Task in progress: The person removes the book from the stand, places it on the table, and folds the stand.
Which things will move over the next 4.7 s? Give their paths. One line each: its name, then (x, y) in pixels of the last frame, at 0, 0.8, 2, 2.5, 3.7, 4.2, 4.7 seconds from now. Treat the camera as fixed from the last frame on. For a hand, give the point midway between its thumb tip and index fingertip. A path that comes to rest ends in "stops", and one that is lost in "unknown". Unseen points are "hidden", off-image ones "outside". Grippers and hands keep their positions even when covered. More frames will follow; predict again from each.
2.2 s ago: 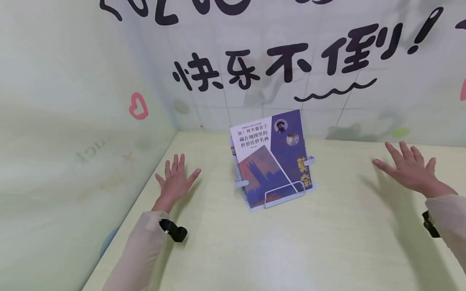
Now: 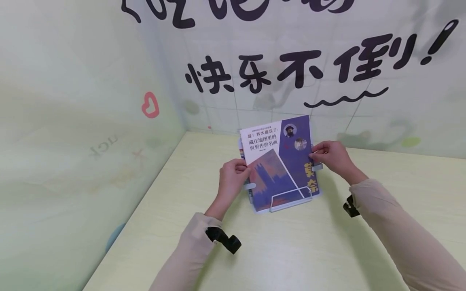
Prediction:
purple and white book: (280, 162) (283, 156) (293, 131) (334, 139) (401, 224) (405, 235) (403, 236)
left hand: (244, 166) (246, 158) (249, 139) (281, 144) (342, 209) (346, 218) (342, 218)
right hand: (305, 155) (306, 150) (324, 129) (368, 142) (428, 225) (432, 235) (432, 230)

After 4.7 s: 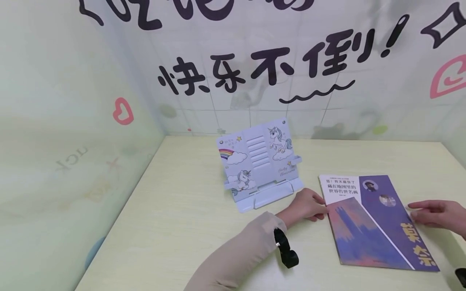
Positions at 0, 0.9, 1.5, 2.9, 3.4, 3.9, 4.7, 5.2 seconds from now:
left hand: (320, 208) (276, 182) (225, 176) (226, 171) (230, 173) (230, 173) (230, 172) (233, 178)
right hand: (400, 211) (318, 164) (290, 151) (279, 144) (275, 142) (284, 156) (272, 185) (274, 185)

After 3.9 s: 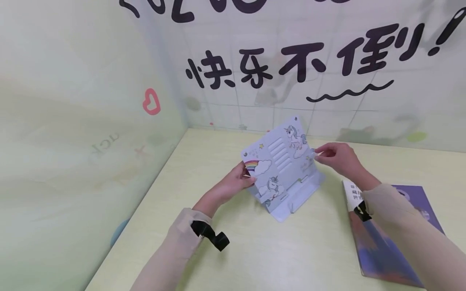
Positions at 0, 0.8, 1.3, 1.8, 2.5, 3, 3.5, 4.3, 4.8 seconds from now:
pale blue unicorn book stand: (282, 168) (281, 168) (282, 170) (283, 173) (290, 177) (291, 177) (292, 175) (304, 180) (314, 179)
left hand: (251, 170) (251, 169) (255, 175) (265, 186) (283, 190) (261, 167) (268, 151) (299, 145) (317, 144)
right hand: (308, 156) (294, 186) (296, 186) (300, 183) (307, 178) (299, 185) (284, 198) (302, 195) (316, 194)

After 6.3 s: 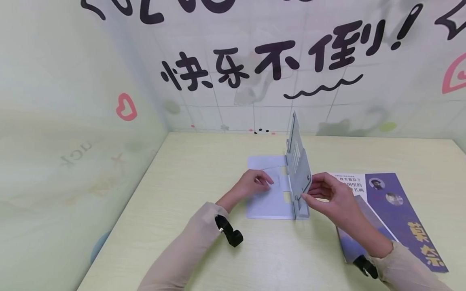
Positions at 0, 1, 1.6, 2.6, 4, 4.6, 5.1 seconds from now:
pale blue unicorn book stand: (292, 176) (292, 177) (292, 176) (281, 175) (262, 180) (265, 184) (265, 185)
left hand: (263, 186) (267, 191) (275, 173) (271, 147) (223, 178) (221, 188) (222, 187)
right hand: (297, 190) (298, 190) (297, 190) (276, 191) (241, 207) (238, 212) (239, 213)

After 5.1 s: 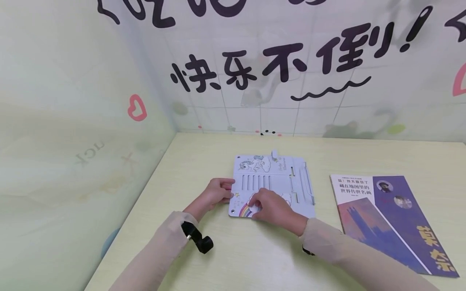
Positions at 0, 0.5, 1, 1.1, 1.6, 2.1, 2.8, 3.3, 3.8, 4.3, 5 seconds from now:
left hand: (228, 187) (228, 188) (228, 188) (228, 188) (228, 188) (229, 188) (228, 188) (228, 188) (230, 182) (249, 161) unknown
right hand: (245, 213) (265, 201) (303, 196) (305, 198) (306, 198) (302, 198) (294, 200) (294, 201) (293, 206) (277, 232) unknown

